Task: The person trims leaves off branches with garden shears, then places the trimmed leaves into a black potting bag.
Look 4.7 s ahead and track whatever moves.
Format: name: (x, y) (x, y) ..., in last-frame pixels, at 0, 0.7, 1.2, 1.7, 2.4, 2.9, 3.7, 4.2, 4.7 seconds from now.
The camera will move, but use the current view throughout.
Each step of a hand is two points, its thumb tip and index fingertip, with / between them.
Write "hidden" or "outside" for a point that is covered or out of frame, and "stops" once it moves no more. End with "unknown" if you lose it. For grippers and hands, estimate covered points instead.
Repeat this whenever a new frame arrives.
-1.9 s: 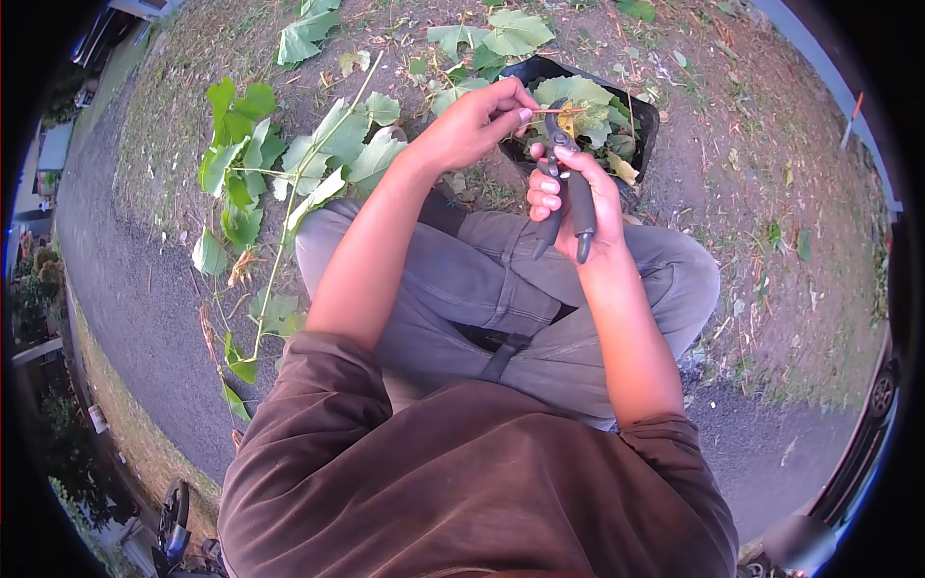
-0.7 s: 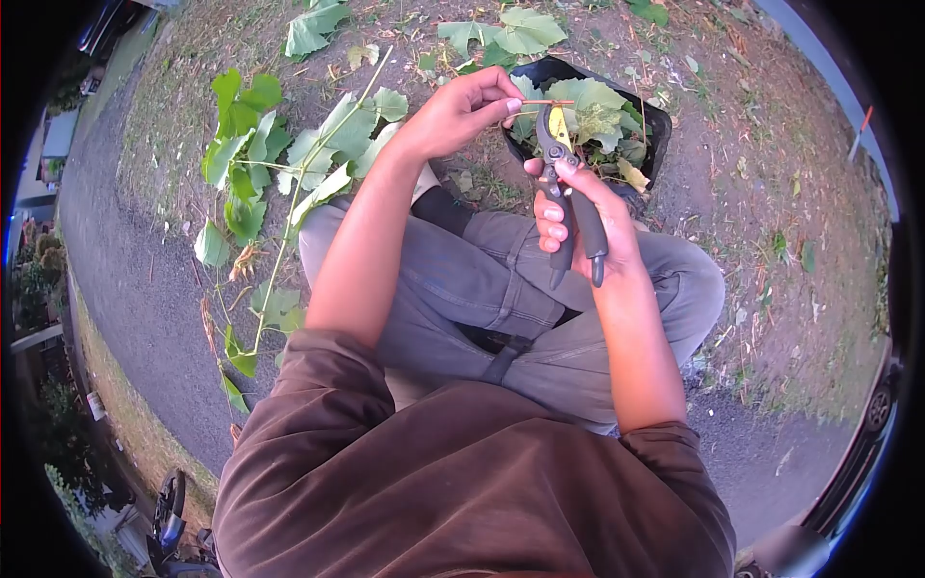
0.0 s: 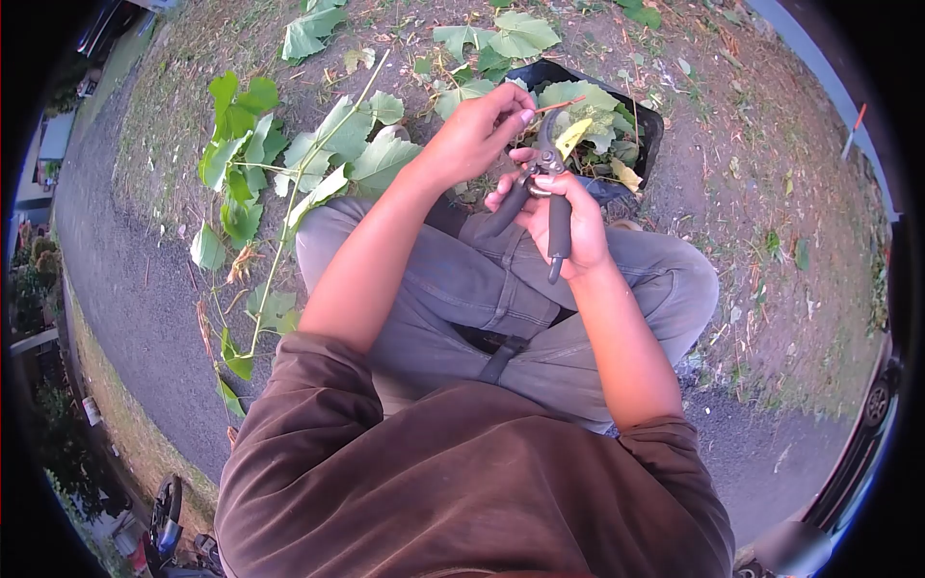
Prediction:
garden shears with gray handles and yellow blade: (543, 176) (553, 175) (560, 172) (564, 170) (566, 158) (586, 161) (595, 161) (596, 164) (592, 170)
thin reddish-brown twig: (546, 108) (548, 117) (543, 110) (562, 137) (540, 149) (559, 162) (574, 163) stops
left hand: (528, 118)/(527, 112) (525, 120)/(533, 114) (529, 122)/(537, 119) (546, 146)/(546, 152) (539, 156)/(545, 176) (554, 157)/(563, 179) (569, 158)/(580, 181) stops
right hand: (545, 178)/(511, 155) (564, 167)/(521, 157) (580, 165)/(531, 146) (564, 166)/(544, 152) (545, 180)/(576, 142) (561, 171)/(598, 135) (558, 172)/(594, 134) (556, 175)/(591, 138) (557, 184)/(589, 158)

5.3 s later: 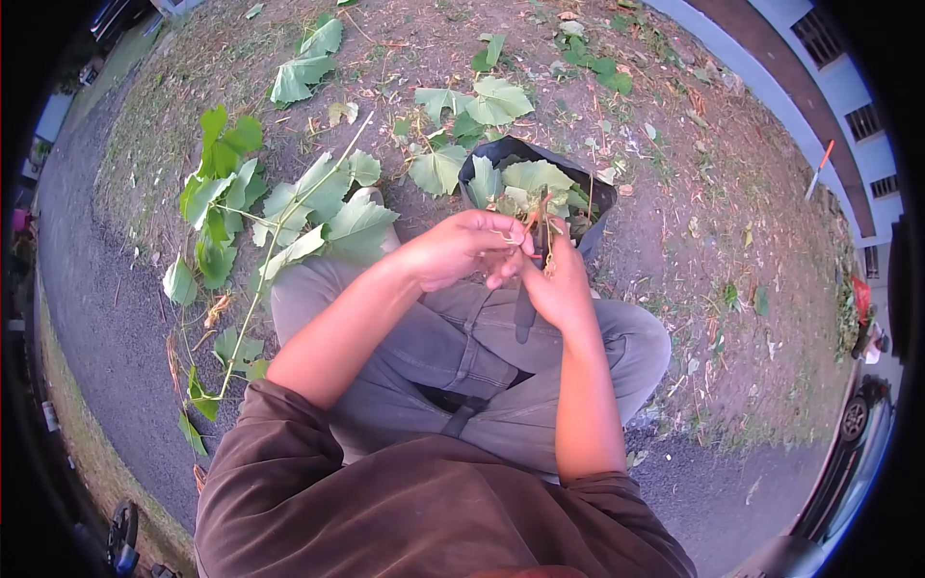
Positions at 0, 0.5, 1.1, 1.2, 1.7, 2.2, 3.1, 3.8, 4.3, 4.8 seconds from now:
garden shears with gray handles and yellow blade: (538, 257) (519, 270) (503, 272) (483, 281) (499, 266) (521, 254) (527, 249) (495, 268) (532, 256) (499, 276)
thin reddish-brown twig: (528, 228) (516, 206) (485, 153) (493, 161) (503, 198) (512, 208) (518, 206) (505, 181) (515, 184) (506, 213)
left hand: (522, 235)/(529, 254) (500, 221)/(508, 238) (462, 165)/(465, 161) (468, 166)/(471, 162) (486, 191)/(488, 188) (495, 210)/(492, 212) (499, 206)/(492, 207) (489, 181)/(493, 176) (499, 196)/(510, 196) (506, 240)/(513, 241)
right hand: (518, 250)/(540, 220) (515, 264)/(484, 249) (506, 289)/(467, 231) (484, 302)/(441, 258) (489, 265)/(472, 237) (506, 253)/(494, 237) (511, 235)/(499, 235) (499, 256)/(459, 253) (501, 252)/(497, 238) (482, 283)/(469, 261)

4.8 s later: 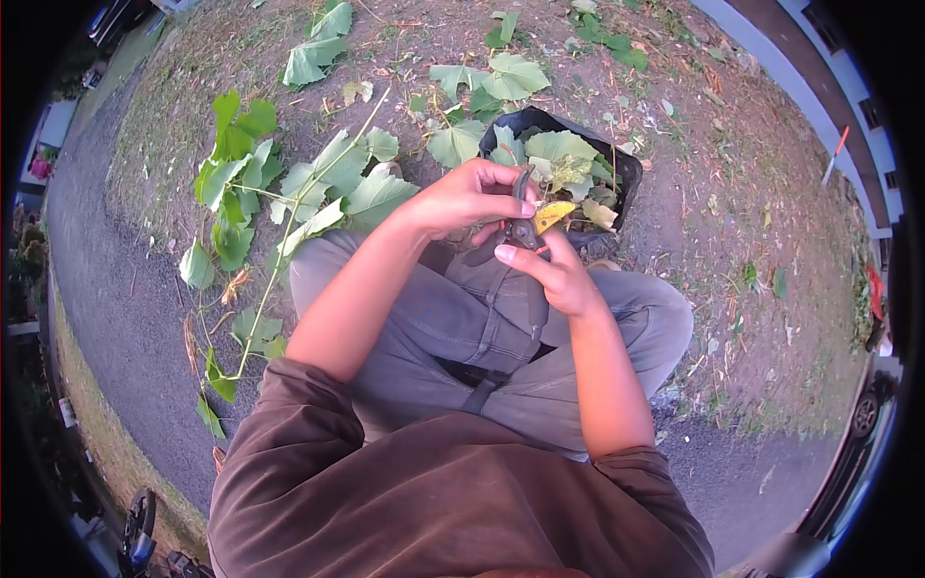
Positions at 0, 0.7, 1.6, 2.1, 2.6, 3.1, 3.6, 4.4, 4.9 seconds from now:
garden shears with gray handles and yellow blade: (522, 243) (518, 242) (514, 245) (527, 233) (537, 212) (533, 210) (543, 210) (541, 210) (537, 214)
thin reddish-brown twig: (528, 179) (514, 166) (533, 162) (524, 170) (514, 132) (523, 145) (538, 168) (534, 161) (539, 173)
left hand: (528, 207)/(536, 208) (517, 204)/(523, 205) (516, 155)/(522, 176) (517, 176)/(520, 184) (495, 154)/(507, 159) (507, 152)/(512, 143) (517, 175)/(526, 164) (511, 168)/(523, 157) (522, 182)/(536, 170)
right hand: (505, 248)/(492, 227) (503, 234)/(486, 222) (505, 230)/(481, 227) (535, 212)/(492, 212) (546, 223)/(508, 203) (516, 229)/(504, 213) (526, 221)/(514, 205) (524, 214)/(519, 221) (519, 216)/(511, 217)

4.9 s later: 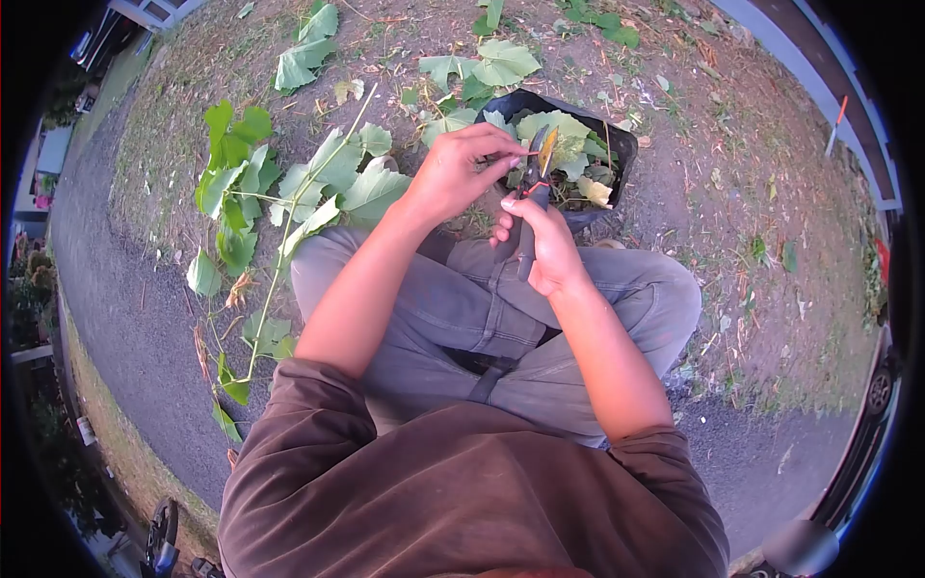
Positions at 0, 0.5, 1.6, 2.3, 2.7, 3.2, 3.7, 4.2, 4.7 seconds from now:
garden shears with gray handles and yellow blade: (530, 195) (529, 195) (507, 204) (535, 190) (522, 193) stops
thin reddish-brown twig: (529, 153) (495, 110) (507, 127) (529, 155) (516, 153) (511, 155) (519, 153) (524, 148) (518, 144)
left hand: (512, 164)/(525, 150) (484, 120)/(487, 113) (489, 130)/(481, 103) (515, 169)/(519, 159) (498, 167)/(505, 159) (495, 167)/(503, 162) (504, 163)/(513, 153) (505, 153)/(514, 152) (499, 150)/(507, 148)
right hand: (512, 198)/(505, 199) (513, 195)/(503, 201) (485, 215)/(485, 220) (510, 195)/(509, 195) (495, 207)/(518, 187) (495, 203)/(514, 191) (511, 199)/(509, 194) (505, 199)/(522, 188) (503, 198)/(508, 195)

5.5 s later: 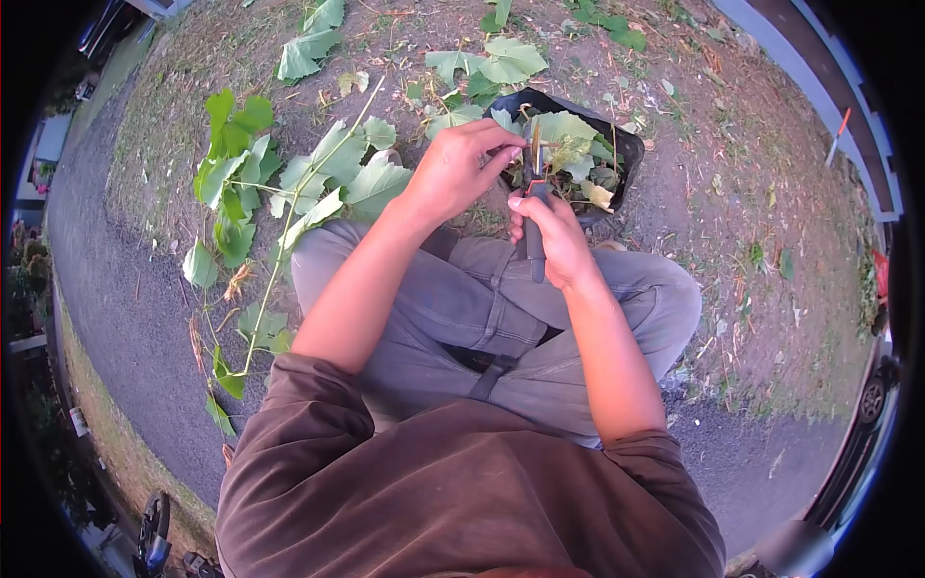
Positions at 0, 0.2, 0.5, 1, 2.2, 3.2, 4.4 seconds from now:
left hand: (512, 152)/(521, 139) (512, 155)/(519, 143) (522, 168)/(531, 156) (524, 169)/(536, 155) (512, 151)/(518, 141) (520, 154)/(517, 137) (520, 154)/(522, 146)
right hand: (515, 197)/(512, 204) (518, 192)/(518, 204) (529, 188)/(510, 195) (536, 184)/(516, 189) (516, 201)/(515, 202) (505, 207)/(507, 208) (514, 197)/(510, 201)

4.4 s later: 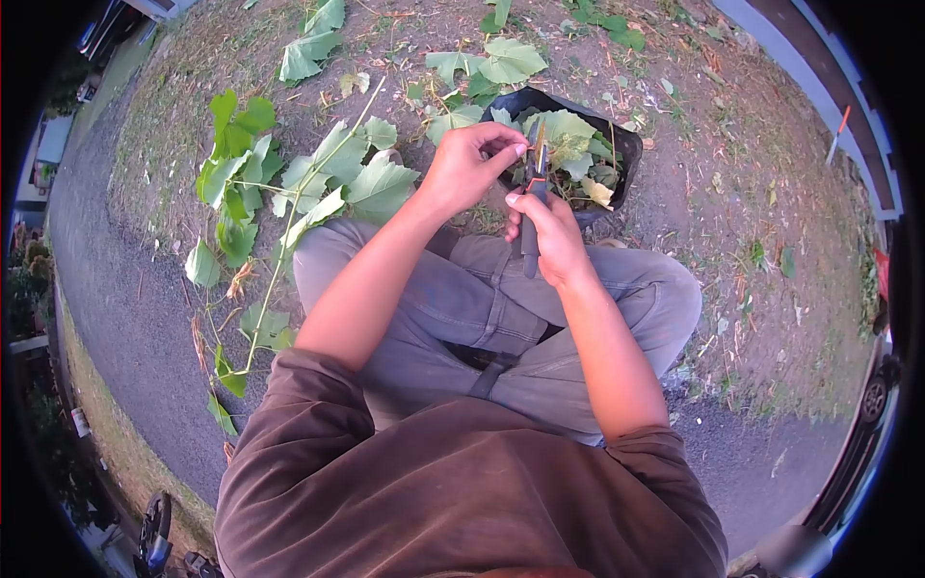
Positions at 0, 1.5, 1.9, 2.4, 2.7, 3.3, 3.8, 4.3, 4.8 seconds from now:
long green leafy vine branch: (295, 194) (300, 189) (359, 165) (350, 155) (360, 181) (352, 189) (368, 184) stops
left hand: (520, 151)/(522, 144) (372, 128)/(363, 123) (474, 140)/(479, 129) (460, 148)/(474, 135) (469, 169)/(479, 152) (481, 185)/(471, 193) (484, 171)/(489, 159) (484, 178)/(489, 169) (475, 165)/(480, 156)
right hand: (514, 195)/(510, 199) (530, 190)/(510, 188) (534, 184)/(516, 177) (534, 183)/(517, 183) (525, 186)/(517, 190) (518, 191)/(514, 194) (522, 191)/(523, 201) (520, 189)/(510, 196) (513, 193)/(517, 203)

